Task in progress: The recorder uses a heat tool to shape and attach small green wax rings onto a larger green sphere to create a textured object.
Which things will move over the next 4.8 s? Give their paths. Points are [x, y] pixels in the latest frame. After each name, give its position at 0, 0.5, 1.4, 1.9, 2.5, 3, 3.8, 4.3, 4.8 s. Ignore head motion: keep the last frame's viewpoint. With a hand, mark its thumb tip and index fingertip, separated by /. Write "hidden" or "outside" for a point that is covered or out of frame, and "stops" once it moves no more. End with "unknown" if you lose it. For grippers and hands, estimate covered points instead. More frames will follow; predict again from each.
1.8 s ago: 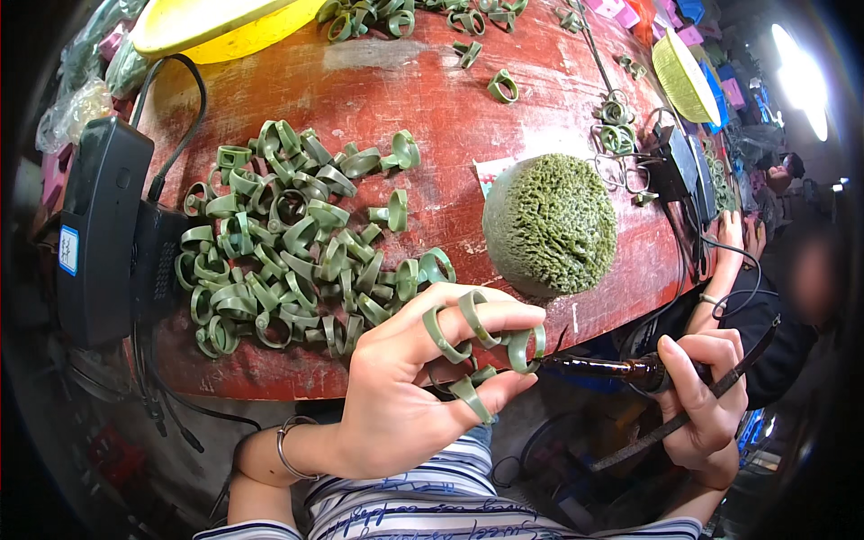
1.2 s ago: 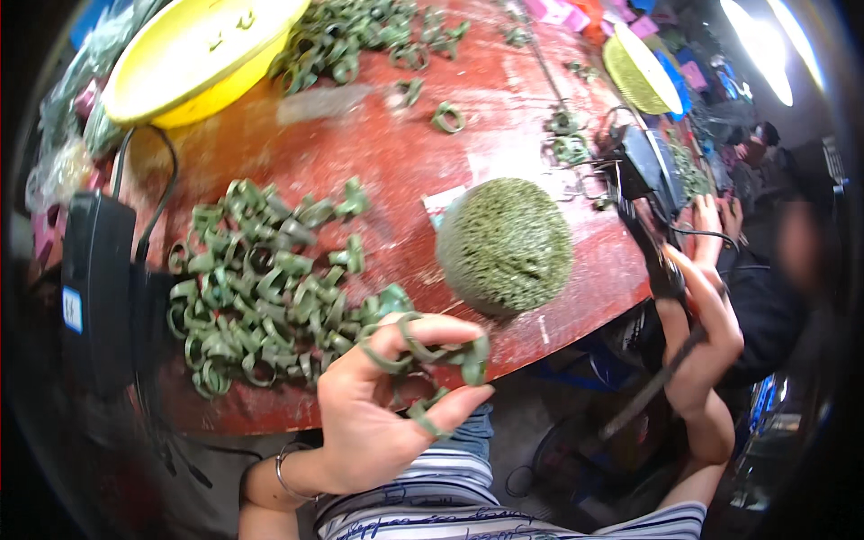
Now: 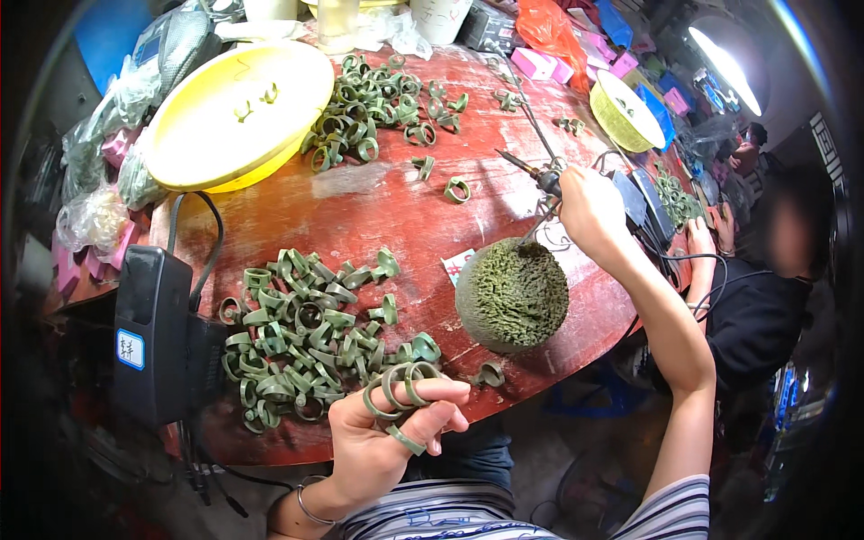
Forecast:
heat tool (soldering iron): [547, 180] [576, 226] [620, 322] [613, 336] [611, 344] [614, 380] [613, 381] [613, 381] [633, 373]
thin carving knife: [544, 220] [613, 322] [664, 383] [659, 374] [649, 384] [667, 407] stops
bunch of green wax rings: [401, 396] [410, 384] [452, 380] [443, 386] [446, 386] stops
green wax signet ring: hidden [553, 267] [508, 383] [498, 385] [500, 380] stops
left hand: [453, 412]/[460, 389] [467, 402]/[465, 352] [516, 412]/[508, 354] [503, 411]/[498, 362] [503, 408]/[500, 358] stops
right hand: [568, 191]/[566, 191] [568, 255]/[567, 251] [631, 339]/[627, 311] [640, 360]/[628, 318] [632, 363]/[625, 327] [639, 400]/[624, 365] [639, 404]/[623, 368] [639, 404]/[623, 368] [649, 387]/[646, 352]

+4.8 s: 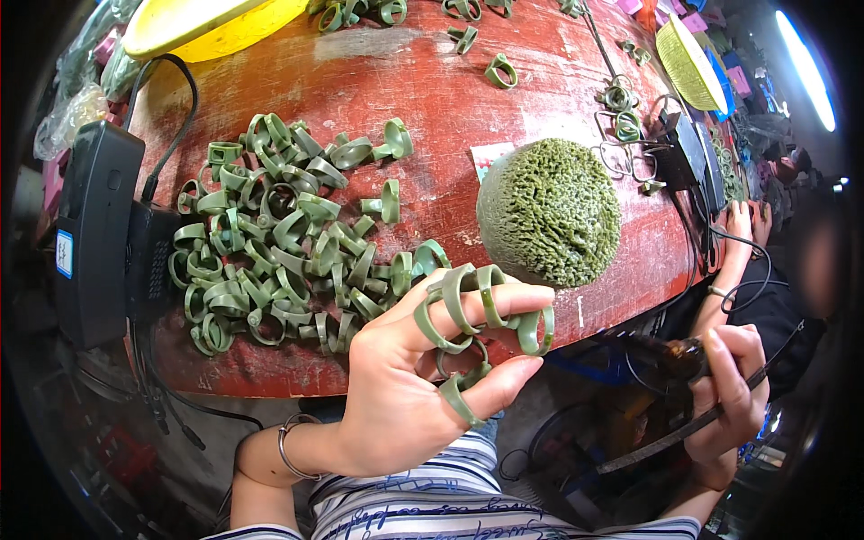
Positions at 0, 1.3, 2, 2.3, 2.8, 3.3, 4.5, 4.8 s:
heat tool (soldering iron): [678, 355] [582, 351] [579, 350] [589, 351] [593, 328] [572, 354] stops
thin carving knife: [709, 413] [591, 403] [592, 399] [600, 398] [604, 387] [593, 393] stops
bunch of green wax rings: [458, 324] [461, 336] [455, 337] [454, 334] [442, 330] stops
green wax signet ring: [532, 329] [523, 310] [523, 309] [523, 306] [510, 307] stops
left hand: [524, 370]/[535, 296] [510, 322]/[508, 283] [510, 329]/[509, 283] [508, 327]/[512, 277] [503, 327]/[511, 279] [496, 326]/[507, 276] [493, 337]/[495, 280] [484, 331]/[493, 276]
right hand: [687, 378]/[702, 334] [562, 376]/[569, 348] [562, 372]/[570, 344] [578, 368]/[573, 349] [583, 344]/[589, 338] [551, 378]/[565, 346] stops

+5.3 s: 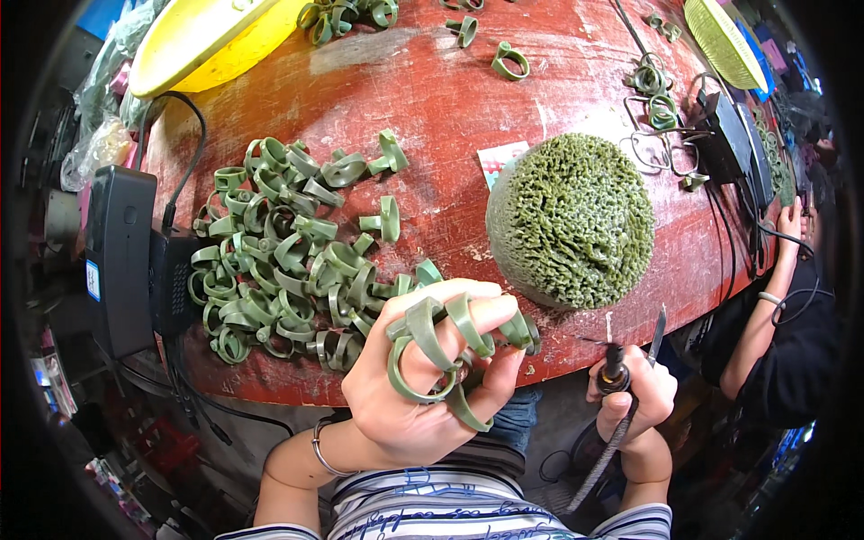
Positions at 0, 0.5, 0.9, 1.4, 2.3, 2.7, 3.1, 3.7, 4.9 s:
heat tool (soldering iron): [613, 374] [637, 402] [640, 427] [617, 363] [569, 387] [571, 386] [573, 385] [637, 396] [671, 488]
thin carving knife: [625, 418] [618, 448] [608, 468] [629, 421] [611, 416] [611, 417] [612, 417] [664, 424] [654, 468]
bunch of green wax rings: [437, 351] [464, 363] [481, 390] [422, 383] [408, 370] [408, 370] [406, 370] [404, 370] [428, 443]
green wax signet ring: [521, 331] [544, 377] [563, 398] [506, 382] [488, 363] [488, 363] [486, 366] [482, 368] [516, 467]
left hand: [497, 351]/[494, 296] [534, 415]/[522, 346] [537, 444]/[524, 396] [479, 412]/[471, 384] [461, 404]/[431, 367] [461, 404]/[435, 366] unknown
right hand: [587, 397]/[598, 366] [552, 409]/[573, 365] [543, 424]/[566, 390] [590, 387]/[617, 355] [547, 419]/[584, 377] unknown

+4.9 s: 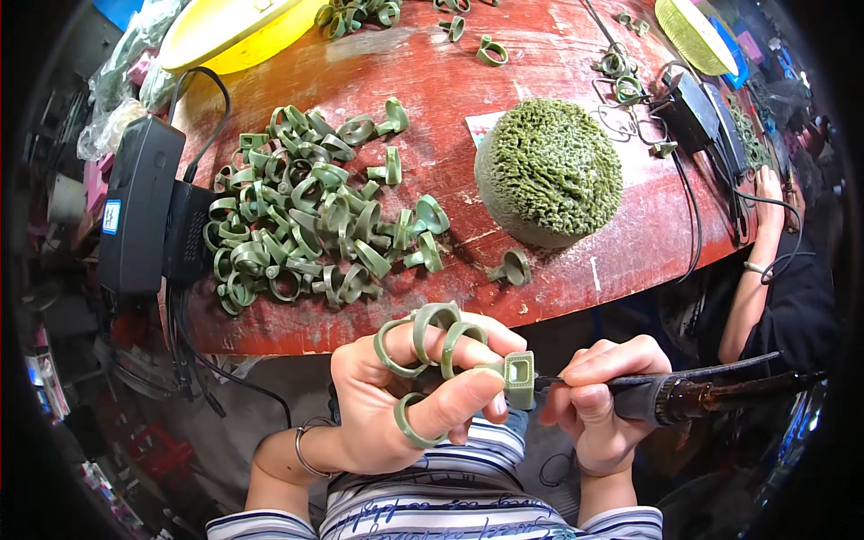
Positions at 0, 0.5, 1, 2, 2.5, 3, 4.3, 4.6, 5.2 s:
heat tool (soldering iron): [686, 398] [677, 418] [681, 418] [719, 226] [729, 221] [714, 231] [685, 252] [684, 269] [700, 287]
thin carving knife: [661, 378] [662, 387] [663, 389] [740, 199] [717, 217] [703, 230] [675, 247] [676, 262] [707, 284]
bunch of green wax rings: [428, 354] [434, 348] [443, 348] [409, 315] [350, 335] [365, 297] hidden hidden hidden
green wax signet ring: [518, 378] [517, 372] [518, 379] [508, 303] [405, 294] [430, 253] stops
dark green wax ring: [513, 267] [513, 267] [513, 267] [513, 267] [513, 267] [513, 267] [513, 267] [511, 262] [558, 305]
left hand: [486, 382]/[498, 365] [484, 361]/[493, 358] [483, 353]/[495, 362] [482, 336]/[481, 301] [387, 320]/[391, 301] [390, 303]/[383, 277] [426, 334]/[429, 300] [517, 309]/[514, 274] [550, 335]/[550, 303]
right hand: [581, 387]/[579, 372] [566, 395]/[578, 370] [566, 386]/[582, 373] [670, 219]/[655, 218] [682, 206]/[672, 208] [663, 223]/[646, 227] [638, 243]/[623, 249] [639, 261]/[623, 267] [651, 271]/[646, 262]

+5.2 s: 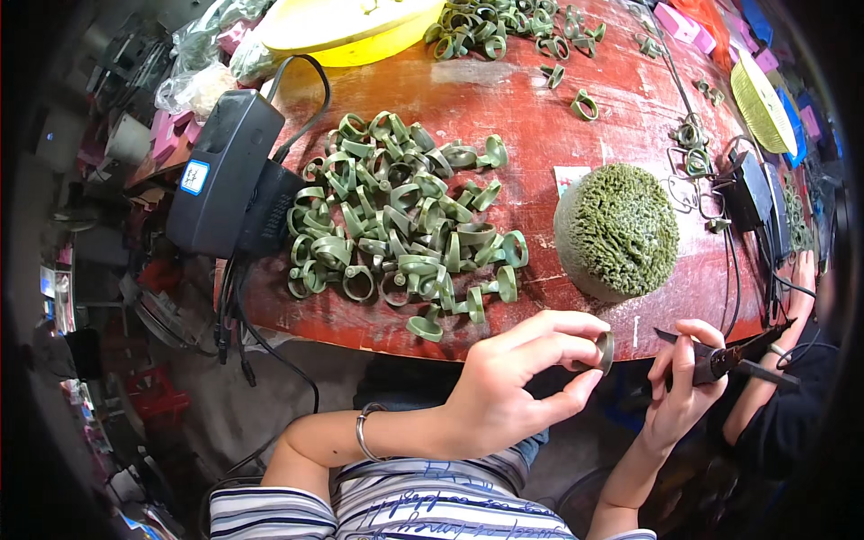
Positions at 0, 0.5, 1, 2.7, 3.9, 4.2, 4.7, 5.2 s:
heat tool (soldering iron): [722, 360] [663, 350] [657, 366] [634, 371] [692, 360] [702, 358] [706, 356] [702, 363]
thin carving knife: [729, 359] [677, 393] [668, 401] [662, 401] [683, 376] [694, 379] [704, 377] [702, 387]
dark green wax ring: [601, 352] [580, 335] [575, 332] [574, 333] [575, 341] [585, 318] hidden hidden
left hand: [586, 378]/[593, 349] [563, 360]/[570, 346] [561, 362]/[560, 346] [566, 365]/[563, 346] [549, 360]/[564, 352] [552, 345]/[577, 319] [515, 222]/[515, 208] [566, 110]/[574, 112]
right hand: [683, 338]/[682, 329] [637, 363]/[665, 342] [625, 381]/[651, 362] [605, 398]/[646, 361] [656, 384]/[642, 366] [660, 374]/[646, 346] [681, 364]/[653, 335] [667, 374]/[649, 345]

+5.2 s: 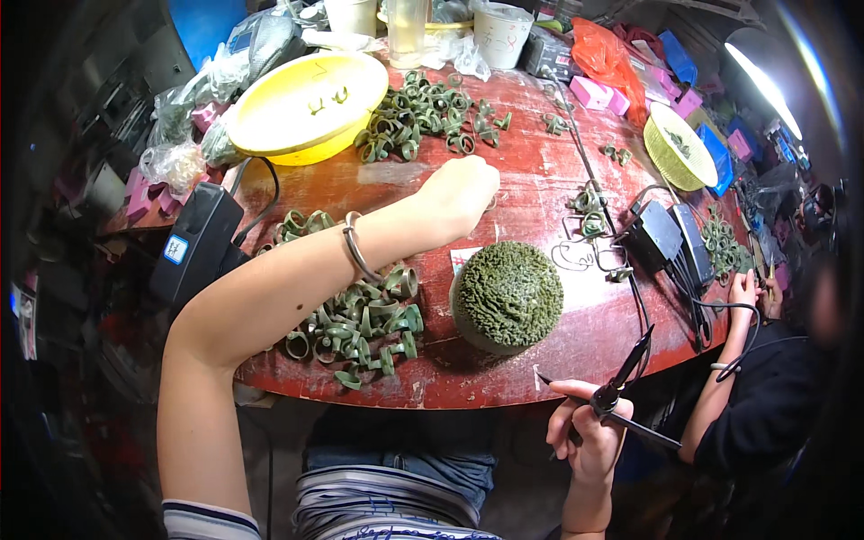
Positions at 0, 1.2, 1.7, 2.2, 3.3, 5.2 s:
heat tool (soldering iron): [609, 394] [616, 443] [598, 465] [594, 462] [599, 385] [595, 362]
thin carving knife: [613, 414] [572, 432] [560, 451] [560, 444] [635, 424] [630, 397]
left hand: [473, 201]/[480, 202] [476, 434]/[468, 395] [470, 430]/[465, 419] [466, 420]/[456, 401] [476, 420]/[481, 368] unknown
right hand: [572, 407]/[555, 387] [568, 430]/[543, 427] [525, 451]/[528, 449] [522, 438]/[529, 433] [593, 409]/[618, 377] [631, 377]/[616, 356]

